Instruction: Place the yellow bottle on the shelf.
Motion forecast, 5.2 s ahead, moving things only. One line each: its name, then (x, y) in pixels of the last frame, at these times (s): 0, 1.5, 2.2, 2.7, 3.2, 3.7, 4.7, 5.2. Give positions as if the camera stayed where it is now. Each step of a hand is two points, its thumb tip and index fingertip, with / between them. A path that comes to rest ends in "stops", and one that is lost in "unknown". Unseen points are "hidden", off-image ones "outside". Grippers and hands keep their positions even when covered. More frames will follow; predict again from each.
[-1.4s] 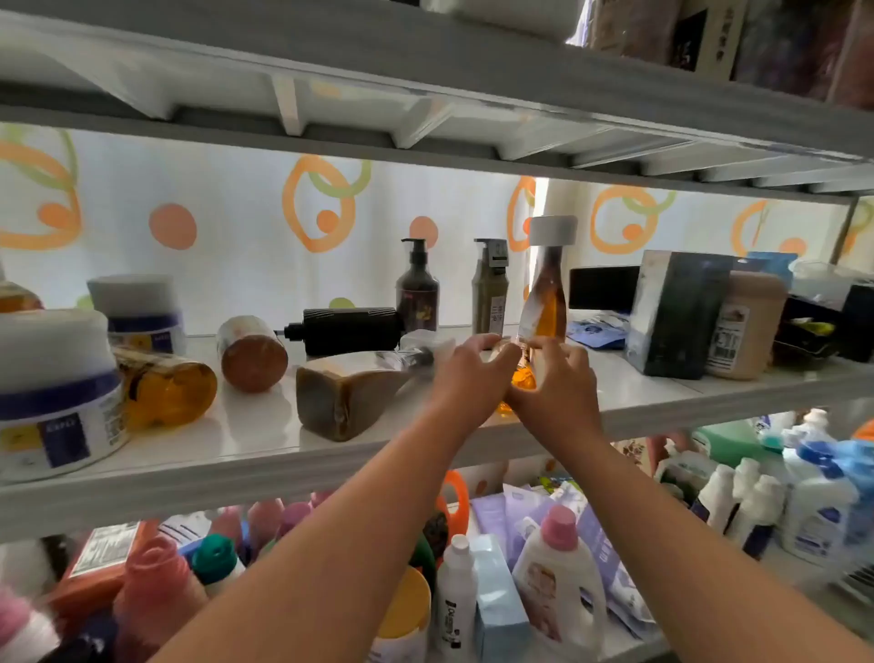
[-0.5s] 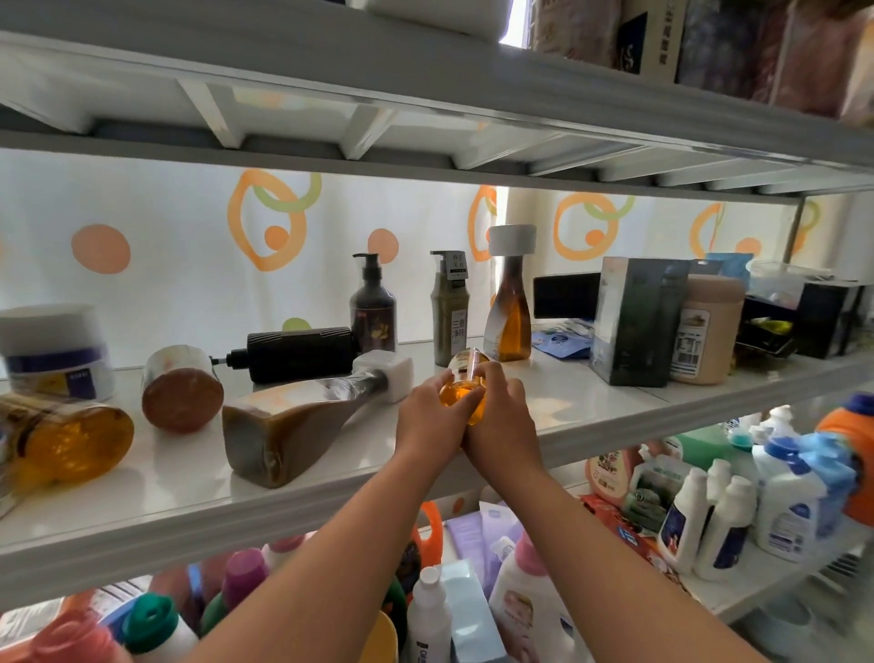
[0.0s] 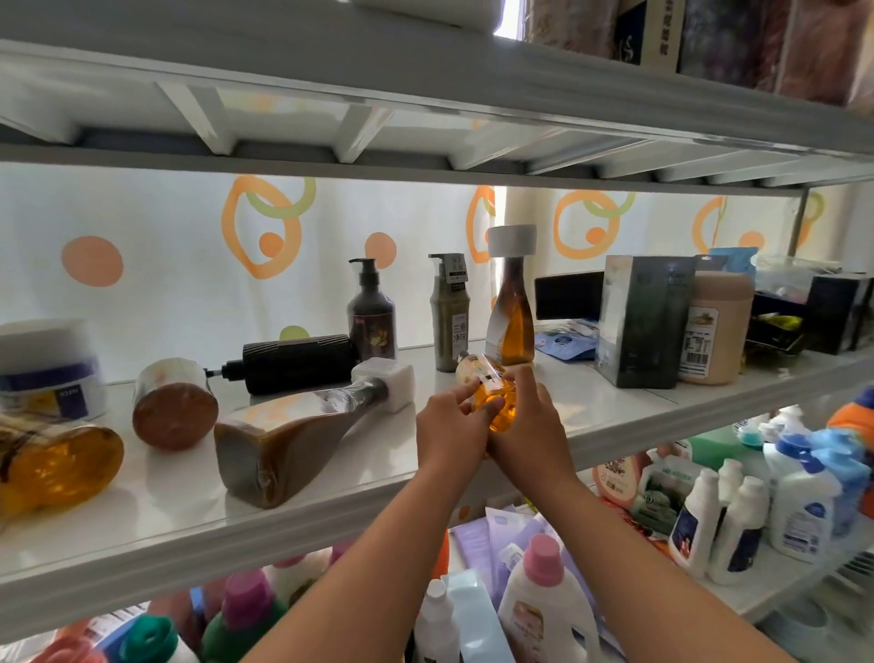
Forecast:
clear yellow bottle with black band: (486, 387) (501, 396) stops
clear yellow bottle with black band: (52, 463) (52, 463) (52, 463) (32, 453) (30, 455) (11, 431) (487, 327) (598, 352)
left hand: (507, 397)/(479, 373) (391, 352)/(402, 347) (0, 453)/(23, 423) (16, 461)/(48, 448) (22, 463)/(47, 446) (15, 459)/(34, 419) (538, 357)/(516, 307) (641, 366)/(621, 347)
right hand: (471, 411)/(503, 366) (398, 366)/(437, 329) (14, 475)/(42, 407) (33, 489)/(67, 400) (37, 466)/(73, 416) (26, 453)/(90, 392) (510, 341)/(532, 308) (619, 366)/(632, 347)

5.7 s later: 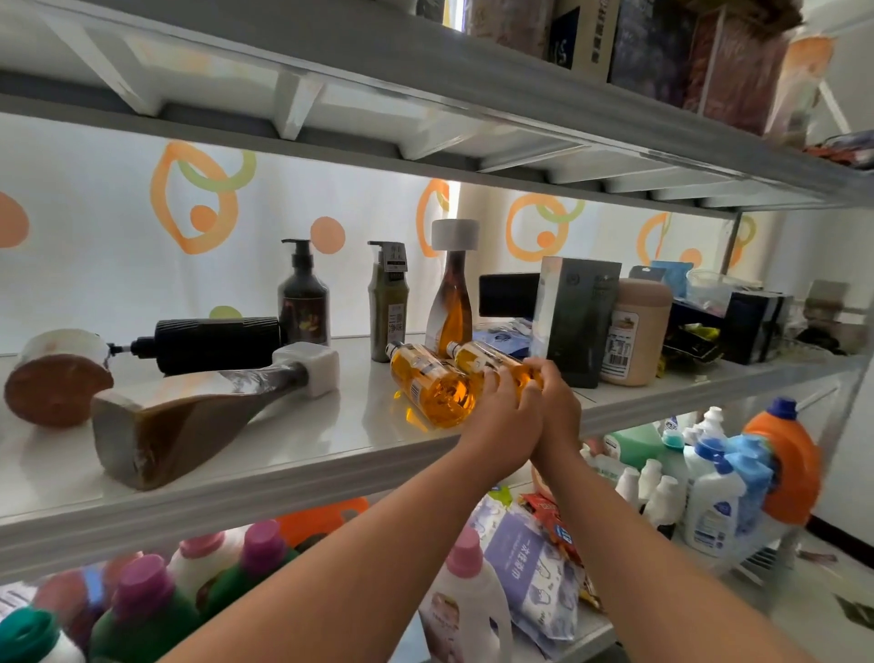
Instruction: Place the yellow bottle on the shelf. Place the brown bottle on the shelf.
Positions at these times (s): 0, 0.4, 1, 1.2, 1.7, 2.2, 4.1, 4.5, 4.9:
clear yellow bottle with black band: (489, 368) (487, 366) (466, 360) (483, 379) stops
brown tapered bottle with square white cap: (194, 422) (194, 422) (194, 422) (194, 422) (174, 418) (145, 421) (120, 439) stops
left hand: (533, 379)/(512, 358) (530, 381)/(506, 358) (476, 376)/(494, 364) (412, 362)/(431, 348) (145, 412)/(142, 382) (144, 419)/(110, 383) (454, 281)/(463, 299) (459, 331)/(453, 329) (466, 336)/(459, 326)
right hand: (512, 372)/(526, 357) (503, 376)/(524, 356) (487, 351)/(502, 326) (416, 329)/(432, 298) (106, 464)/(170, 373) (157, 448)/(147, 383) (463, 294)/(479, 289) (478, 302)/(482, 311) (472, 306)/(458, 321)

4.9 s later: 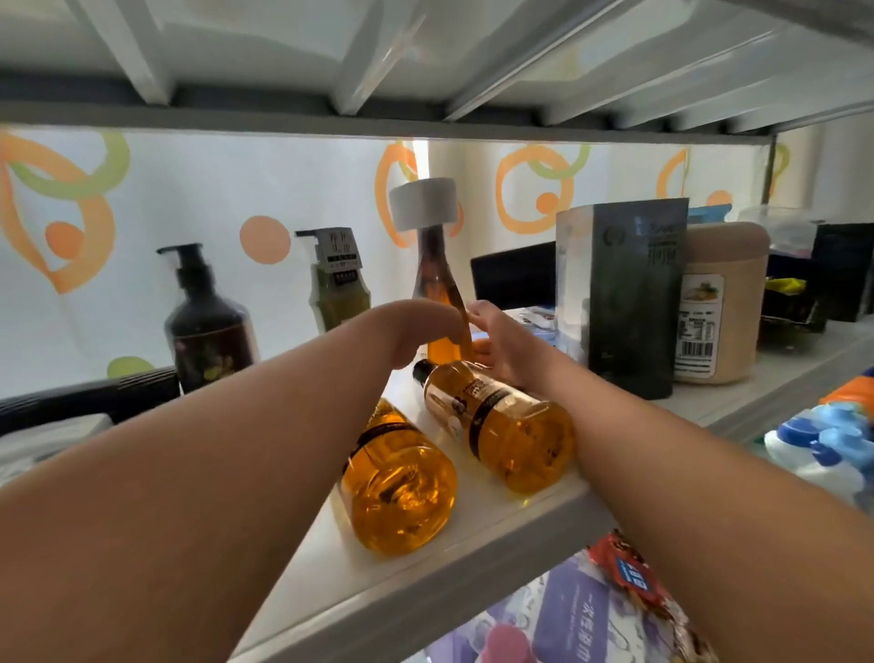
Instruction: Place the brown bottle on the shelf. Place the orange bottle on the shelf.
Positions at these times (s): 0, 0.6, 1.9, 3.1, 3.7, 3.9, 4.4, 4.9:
brown tapered bottle with square white cap: (437, 284) (455, 215) (13, 475) outside (14, 489) stops
left hand: (462, 348)/(451, 333) (468, 267)/(464, 251) outside outside unknown
right hand: (465, 301)/(449, 326) (503, 225)/(472, 248) (133, 464)/(110, 493) outside/(123, 483) unknown

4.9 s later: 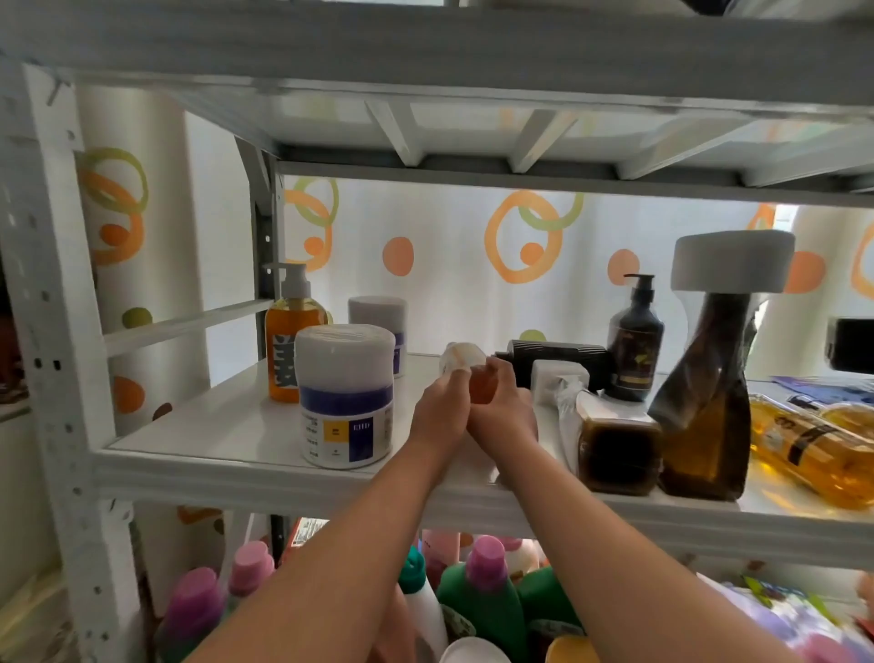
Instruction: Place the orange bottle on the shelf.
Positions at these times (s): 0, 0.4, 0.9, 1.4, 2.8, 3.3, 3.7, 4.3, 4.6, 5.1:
round amber bottle with pale label: (472, 375) (475, 393) (463, 414) (443, 419) stops
orange pump bottle: (291, 343) (291, 343) (291, 343) (291, 343) (275, 334) (260, 340) (263, 343) (207, 346) (159, 353) (341, 312)
left hand: (470, 368)/(490, 375) (459, 380)/(463, 364) (450, 402)/(448, 377) (286, 354)/(333, 345) (233, 340)/(269, 346) (227, 341)/(260, 342) (248, 372)/(251, 361) (197, 379)/(200, 361) (130, 404)/(145, 367) (289, 389)/(325, 343)
right hand: (451, 391)/(485, 357) (449, 424)/(479, 390) (436, 455)/(477, 403) (308, 359)/(372, 301) (250, 350)/(307, 347) (251, 372)/(295, 345) (248, 373)/(291, 348) (183, 385)/(223, 361) (133, 409)/(197, 359) (280, 377)/(377, 311)

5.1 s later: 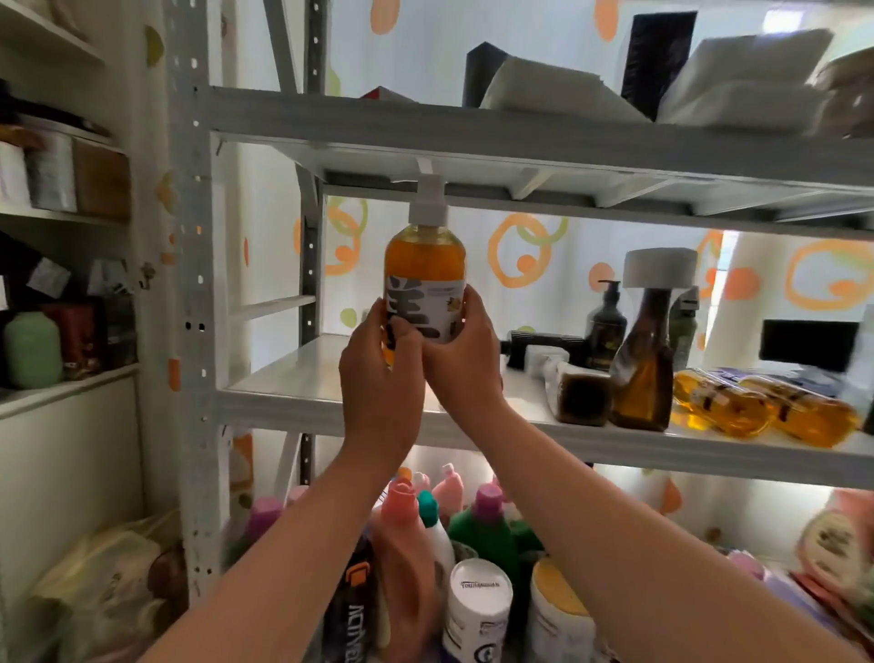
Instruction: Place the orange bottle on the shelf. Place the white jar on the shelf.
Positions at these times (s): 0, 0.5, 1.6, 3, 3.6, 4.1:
orange pump bottle: (423, 284) (561, 304) (533, 336) (523, 351) stops
white jar with blue label: (395, 358) (395, 358) (395, 358) (395, 358) (358, 349) (295, 343)
left hand: (402, 320)/(413, 301) (523, 331)/(530, 324) (521, 363)/(509, 334) (389, 329)/(370, 305) (330, 327)/(346, 324) (268, 323)/(284, 316)
right hand: (389, 319)/(436, 288) (524, 314)/(570, 306) (505, 343)/(546, 334) (416, 338)/(442, 315) (357, 366)/(380, 316) (298, 361)/(315, 316)

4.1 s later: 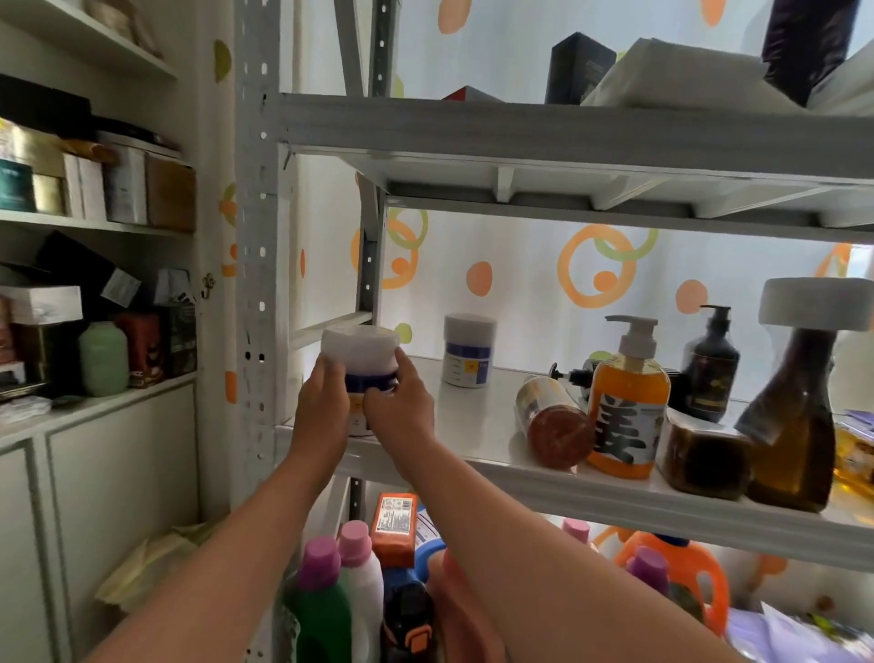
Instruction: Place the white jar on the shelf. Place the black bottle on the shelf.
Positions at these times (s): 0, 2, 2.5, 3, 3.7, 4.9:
white jar with blue label: (359, 375) (341, 373) stops
white jar with blue label: (468, 350) (471, 370) (470, 389) (478, 396) (513, 400) hidden
left hand: (334, 355)/(350, 346) (449, 352)/(474, 362) (443, 367)/(463, 379) (448, 382)/(446, 374) (620, 341)/(633, 332) unknown

